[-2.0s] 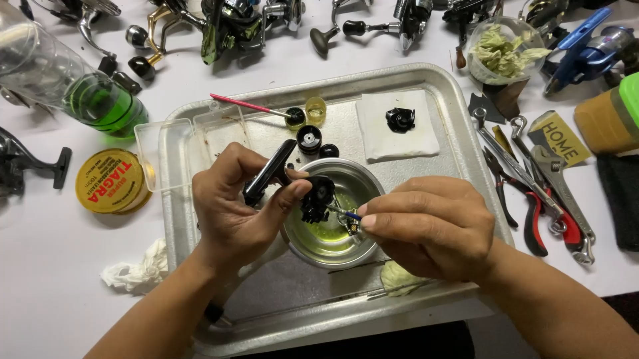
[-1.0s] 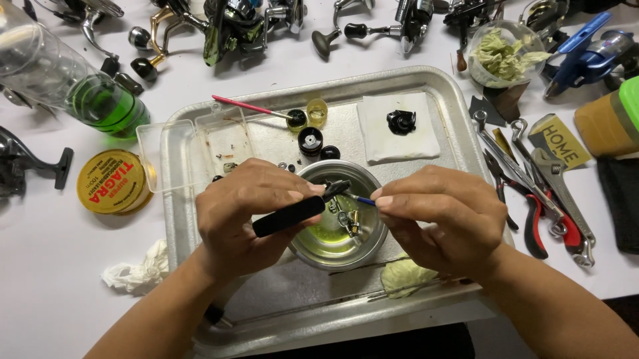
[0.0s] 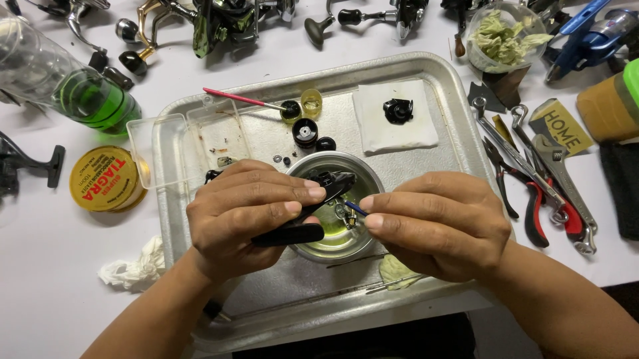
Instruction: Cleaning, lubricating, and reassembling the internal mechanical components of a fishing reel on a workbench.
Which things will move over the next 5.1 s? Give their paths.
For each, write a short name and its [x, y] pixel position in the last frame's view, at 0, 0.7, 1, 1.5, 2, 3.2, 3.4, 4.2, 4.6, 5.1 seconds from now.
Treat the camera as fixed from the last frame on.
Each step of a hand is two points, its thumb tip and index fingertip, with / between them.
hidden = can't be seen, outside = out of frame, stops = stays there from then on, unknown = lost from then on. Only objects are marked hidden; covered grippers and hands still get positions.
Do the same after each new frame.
black fishing reel body: [315, 201] [308, 198] [307, 198] [303, 192] [302, 189] [304, 189] [302, 186] [304, 187] [303, 187] [305, 192]
blue-handled brush: [361, 211] [358, 208] [358, 202] [369, 209] [360, 205] [352, 203] [354, 198] [346, 208] [353, 201] [383, 203]
left hand: [316, 222]/[296, 211] [314, 212]/[292, 201] [316, 207]/[290, 200] [311, 202]/[288, 188] [313, 198]/[285, 185] [316, 201]/[286, 189] [312, 197]/[291, 182] [316, 200]/[288, 189] [316, 199]/[286, 188] [315, 201]/[293, 198]
right hand: [375, 228]/[372, 218] [375, 228]/[367, 213] [369, 218]/[368, 205] [382, 219]/[382, 213] [373, 220]/[370, 213] [365, 227]/[358, 213] [368, 221]/[365, 211] [363, 232]/[352, 218] [365, 226]/[358, 211] [402, 204]/[401, 204]

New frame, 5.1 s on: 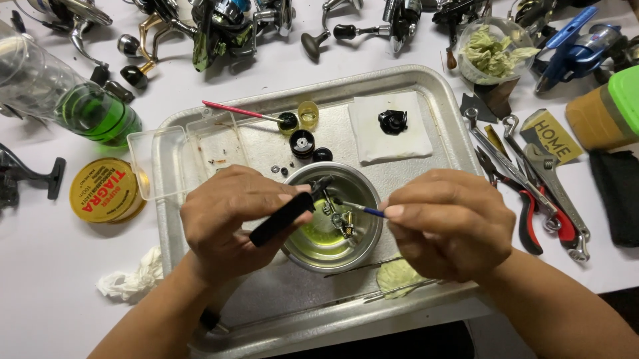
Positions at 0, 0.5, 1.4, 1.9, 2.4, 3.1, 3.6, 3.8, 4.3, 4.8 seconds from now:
black fishing reel body: [302, 202] [334, 221] [335, 221] [337, 222] [320, 223] [289, 191] [319, 227] [328, 219] [330, 221] [338, 224]
blue-handled brush: [377, 212] [414, 190] [387, 214] [373, 204] [387, 181] [352, 209] [368, 185] stops
left hand: [311, 211]/[290, 208] [338, 276]/[332, 275] [346, 277]/[339, 271] [344, 280]/[339, 273] [324, 241]/[313, 241] [291, 187]/[273, 179] [325, 262]/[299, 260] [324, 250]/[308, 264] [320, 249]/[302, 270] [323, 264]/[316, 285]
right hand: [396, 213]/[394, 213] [438, 188]/[435, 180] [405, 212]/[399, 210] [386, 205]/[380, 209] [403, 181]/[402, 180] [367, 228]/[361, 219] [376, 181]/[369, 177] [372, 180]/[366, 177] [369, 177]/[363, 175] [365, 179]/[361, 175]

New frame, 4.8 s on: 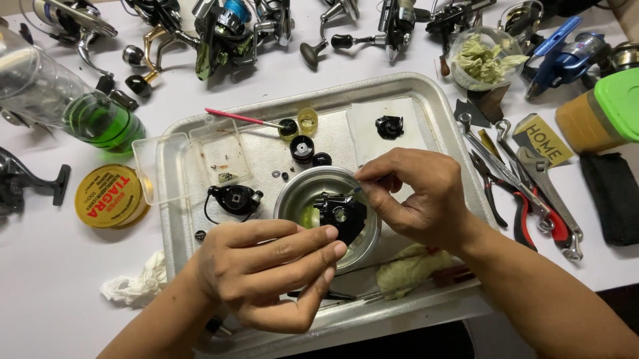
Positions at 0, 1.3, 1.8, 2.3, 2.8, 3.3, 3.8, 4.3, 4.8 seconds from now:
black fishing reel body: [337, 224] [291, 183] [287, 181] [286, 175] [286, 131] [361, 102] [365, 103] [358, 103] [361, 107]
blue-handled brush: [361, 186] [359, 189] [358, 188] [362, 185] [348, 178] stops
left hand: [324, 263]/[318, 284] [298, 194]/[275, 179] [293, 181]/[271, 171] [284, 176]/[265, 160] [266, 136]/[235, 123] [347, 95]/[351, 79] [356, 96]/[358, 83] [354, 85]/[361, 69] [356, 86]/[365, 75]
right hand: [363, 182]/[359, 178] [362, 184]/[357, 179] [362, 186]/[356, 183] [372, 173]/[374, 156] [337, 263]/[344, 248] [347, 264]/[363, 251] [347, 257]/[361, 245] [349, 255]/[358, 242] [354, 253]/[365, 242]

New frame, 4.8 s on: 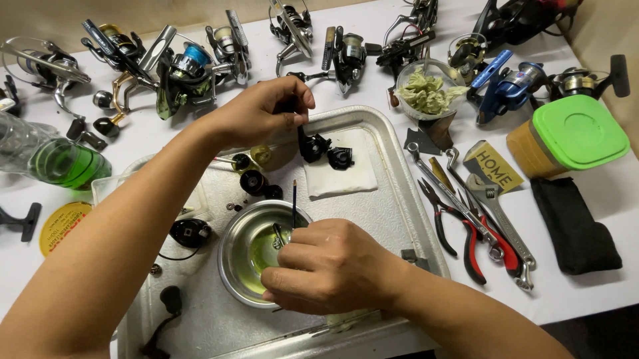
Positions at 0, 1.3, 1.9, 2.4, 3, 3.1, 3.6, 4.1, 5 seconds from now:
blue-handled brush: [295, 205] [295, 205] [295, 205] [295, 205] [260, 220] [260, 219] [248, 223] [286, 213] [332, 218]
left hand: [301, 120]/[308, 110] [220, 145]/[242, 133] [189, 219]/[200, 217] [169, 215]/[174, 239] [162, 223]/[168, 257] [160, 221]/[166, 254] [114, 234]/[155, 242] [106, 245]/[150, 243] [166, 239]/[188, 239]
right hand: [261, 290]/[280, 277] [295, 205]/[300, 208] [295, 189]/[304, 169] [293, 199]/[296, 170] [289, 203]/[297, 189] [288, 202]/[297, 192] [275, 217]/[275, 213] [247, 226]/[258, 218] [282, 227]/[283, 221]

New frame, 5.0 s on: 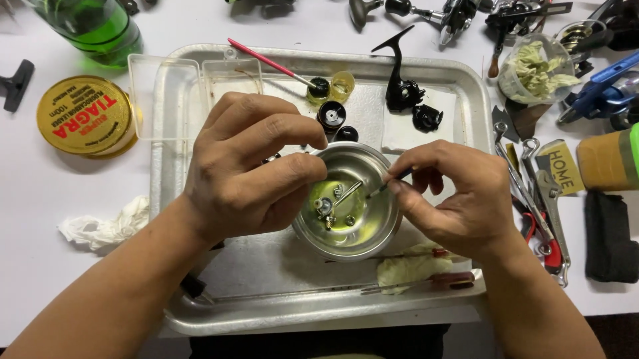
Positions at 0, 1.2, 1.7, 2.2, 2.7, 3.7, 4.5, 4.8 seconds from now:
blue-handled brush: [391, 182] [374, 194] [375, 192] [378, 177] [359, 186] [359, 188] [353, 198] [364, 191]
steel main shaft: [345, 194] [345, 194] [345, 194] [345, 194] [339, 198] [347, 211] stops
left hand: [319, 166]/[315, 171] [324, 154]/[315, 173] [321, 150]/[314, 176] [316, 149]/[312, 173] [317, 148]/[314, 170] [324, 149]/[313, 172] stops
right hand: [391, 181]/[394, 175] [369, 200]/[370, 197] [370, 201]/[370, 196] [386, 181]/[384, 178] [369, 195]/[366, 186] [369, 194]/[365, 191] [358, 205]/[360, 197] [381, 197]/[373, 192]

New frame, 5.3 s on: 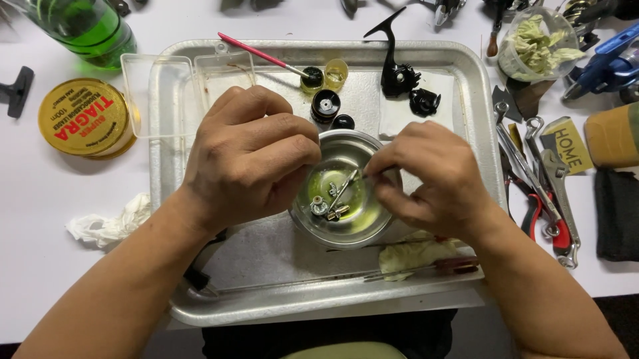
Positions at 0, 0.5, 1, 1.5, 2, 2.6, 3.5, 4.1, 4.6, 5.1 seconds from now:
blue-handled brush: [367, 175] [388, 164] [390, 160] [390, 167] [391, 196] [386, 185] [379, 169] [363, 166] [369, 161] [363, 169]
steel main shaft: [342, 190] [341, 190] [341, 190] [341, 190] [341, 190] [344, 206] [338, 176] [338, 172] stops
left hand: [316, 134]/[307, 157] [312, 133]/[301, 161] [306, 146]/[323, 150] [337, 160]/[343, 151] [356, 180]/[335, 174] [335, 177]/[321, 178] [332, 170]/[317, 180] [316, 172]/[300, 195] [314, 163]/[300, 193] [324, 166]/[303, 193]
right hand: [374, 177]/[370, 177] [401, 156]/[399, 155] [401, 152]/[398, 150] [395, 160]/[389, 161] [399, 189]/[401, 198] [396, 201]/[397, 205] [383, 168]/[382, 168] [368, 168]/[366, 161] [374, 161]/[374, 158] [369, 168]/[366, 163]

